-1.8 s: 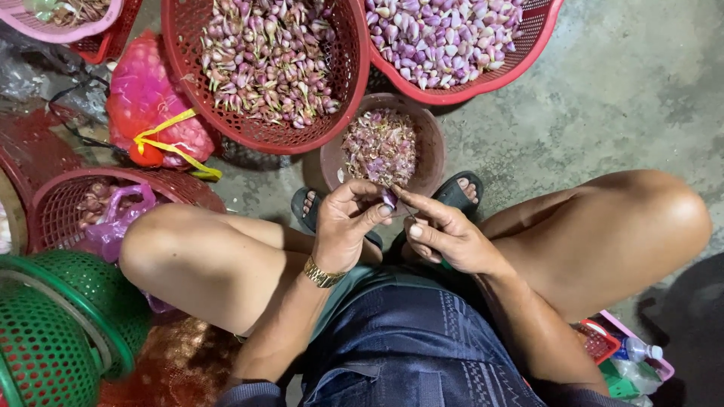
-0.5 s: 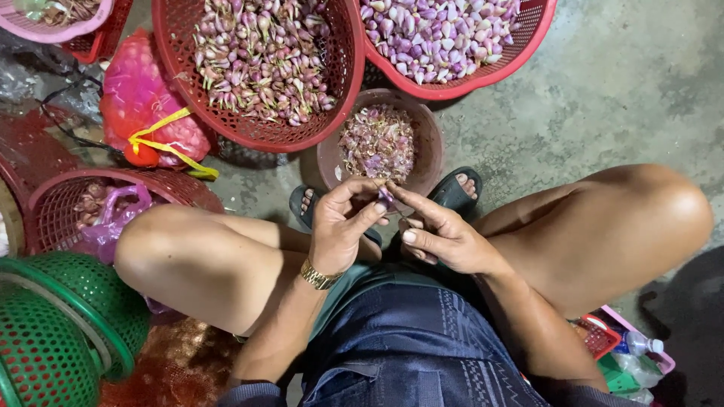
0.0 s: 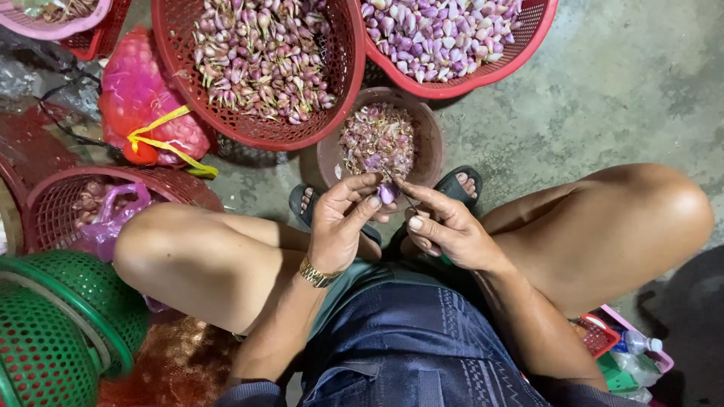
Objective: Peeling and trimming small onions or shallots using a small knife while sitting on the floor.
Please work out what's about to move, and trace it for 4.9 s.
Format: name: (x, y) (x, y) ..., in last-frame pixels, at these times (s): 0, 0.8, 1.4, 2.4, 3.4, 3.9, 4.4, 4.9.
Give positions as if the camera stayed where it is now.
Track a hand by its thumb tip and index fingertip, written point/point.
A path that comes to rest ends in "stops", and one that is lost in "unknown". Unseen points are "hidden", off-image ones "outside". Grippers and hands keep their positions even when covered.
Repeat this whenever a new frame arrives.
small knife with green handle: (415, 209) (411, 210) (421, 185) (423, 187) (421, 182) (434, 175) (403, 184) (434, 191)
purple shallot: (386, 193) (385, 191) (378, 178) (388, 174) (382, 174) hidden hidden hidden
left hand: (377, 198)/(378, 180) (381, 197)/(380, 182) (377, 182)/(379, 164) (389, 185)/(378, 177) (390, 181)/(381, 167) (316, 72)/(322, 58) (312, 78)/(313, 63) (387, 182)/(396, 161)
right hand: (415, 221)/(400, 182) (412, 223)/(396, 183) (419, 191)/(416, 147) (425, 195)/(413, 154) (420, 188)/(415, 151) (420, 188)/(407, 177) (400, 206)/(393, 164) (404, 200)/(427, 143)

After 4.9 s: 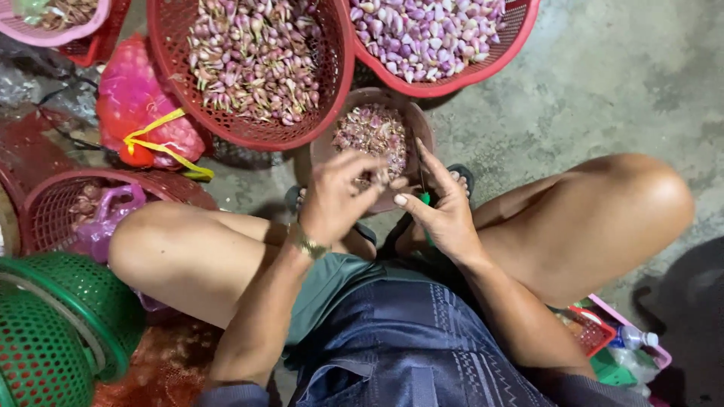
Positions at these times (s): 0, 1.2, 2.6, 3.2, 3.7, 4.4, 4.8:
small knife with green handle: (424, 190) (390, 218) (405, 210) (414, 202) (412, 205) (395, 215) (421, 220)
small purple shallot: (381, 177) (371, 195) (376, 201) (373, 199) (375, 202) (372, 205) (410, 165)
small purple shallot: hidden (340, 201) (350, 205) (346, 204) (347, 203) (343, 209) (376, 169)
left hand: (378, 183)/(386, 161) (376, 205)/(370, 187) (377, 204)/(373, 193) (375, 204)/(375, 185) (377, 207)/(371, 184) (384, 209)/(370, 205) (419, 170)/(409, 161)
right hand: (395, 199)/(415, 143) (403, 234)/(384, 187) (411, 217)/(394, 194) (416, 210)/(401, 172) (411, 214)/(397, 178) (402, 232)/(384, 195) (409, 195)/(401, 168)

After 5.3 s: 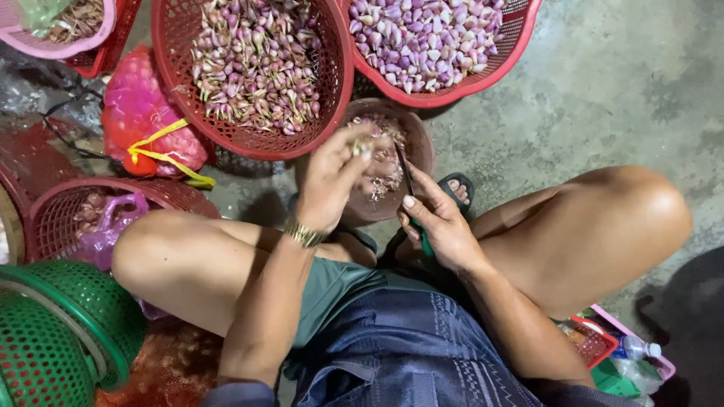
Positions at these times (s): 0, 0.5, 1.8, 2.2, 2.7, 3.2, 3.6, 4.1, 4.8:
small knife with green handle: (411, 192) (406, 205) (386, 227) (387, 220) (393, 212) (398, 218) (388, 222) (397, 214) (392, 224)
small purple shallot: (361, 148) (377, 219) (366, 208) (373, 214) (373, 209) (363, 201) (370, 209) (378, 210) (370, 204)
left hand: (371, 154)/(377, 127) (382, 229)/(383, 214) (372, 221)/(363, 211) (378, 218)/(366, 213) (376, 219)/(372, 204) (365, 207)/(357, 197) (375, 217)/(365, 208) (379, 215)/(374, 207) (373, 210)/(364, 204)
right hand: (407, 199)/(405, 163) (390, 222)/(396, 173) (394, 245)/(375, 205) (395, 237)/(380, 208) (399, 226)/(387, 203) (400, 232)/(389, 194) (394, 239)/(378, 200) (401, 227)/(390, 204) (396, 240)/(383, 198)

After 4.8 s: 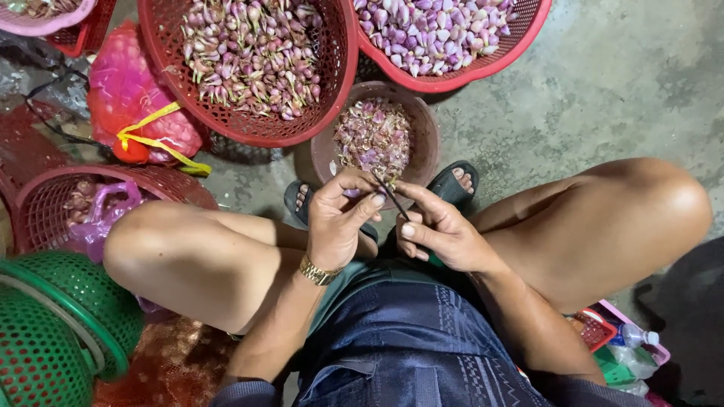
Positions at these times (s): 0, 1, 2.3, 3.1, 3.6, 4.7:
small knife with green handle: (402, 210) (431, 177) (393, 207) (396, 206) (410, 194) (399, 213)
small pale shallot: (352, 193) (376, 127) (381, 196) (378, 194) (383, 194) (377, 191)
left hand: (382, 196)/(372, 189) (389, 128)/(394, 113) (386, 208)/(372, 203) (383, 201)/(364, 194) (382, 201)/(382, 187) (380, 198)/(371, 188)
right hand: (406, 228)/(392, 183) (408, 195)/(404, 186) (398, 223)/(383, 190) (402, 227)/(389, 190) (412, 208)/(406, 179) (405, 230)/(388, 187)

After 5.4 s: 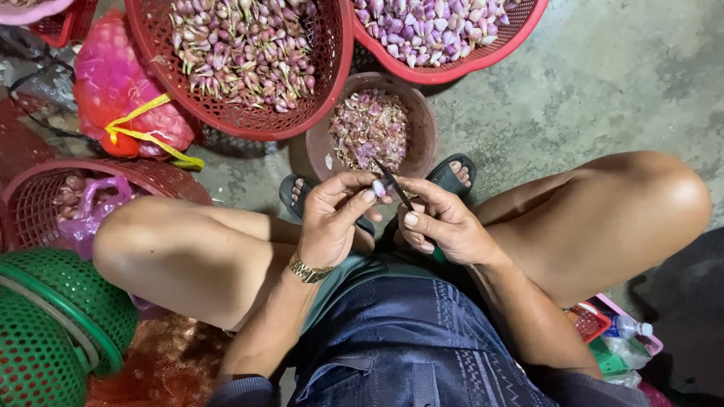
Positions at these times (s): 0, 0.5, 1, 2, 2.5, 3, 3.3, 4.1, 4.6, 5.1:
small knife with green handle: (405, 200) (404, 196) (404, 195) (411, 164) (427, 178) (385, 153) (390, 141) (427, 180) (420, 182) (415, 191)
small whitish shallot: hidden hidden hidden hidden hidden hidden hidden (382, 184) (394, 166) (387, 170)
left hand: (376, 192)/(375, 177) (372, 191)/(374, 174) (372, 195)/(364, 188) outside (295, 14)/outside outside outside (383, 190)/(375, 163) (396, 176)/(389, 156) (394, 183)/(382, 162)
right hand: (409, 216)/(393, 177) (407, 211)/(395, 173) (406, 210)/(393, 175) (415, 176)/(398, 158) (394, 209)/(390, 202) (377, 174)/(382, 144) (370, 168)/(369, 163) (438, 191)/(413, 156) (433, 199)/(408, 153) (430, 212)/(404, 168)

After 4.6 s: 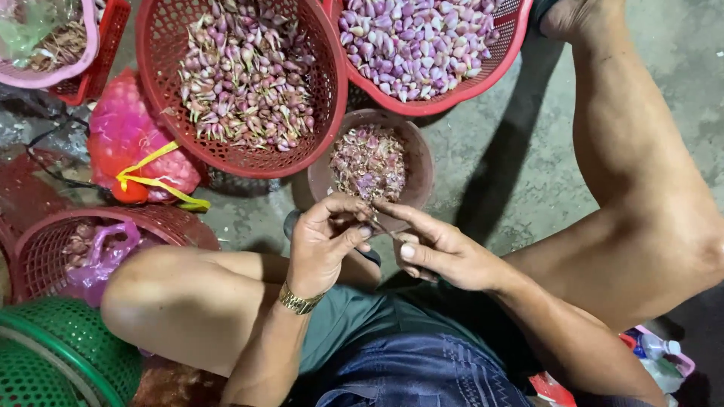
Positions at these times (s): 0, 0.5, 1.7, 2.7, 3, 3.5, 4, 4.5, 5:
small knife with green handle: (390, 233) (387, 242) (396, 217) (387, 230) (389, 227) (405, 213) (399, 228) (399, 212) (409, 196)
right hand: (404, 248)/(378, 205) (402, 261)/(374, 220) (404, 228)/(392, 207) (398, 248)/(374, 214) (400, 236)/(380, 220) (415, 229)/(394, 197) (408, 240)/(382, 198) (409, 229)/(389, 192) (415, 215)/(399, 176)

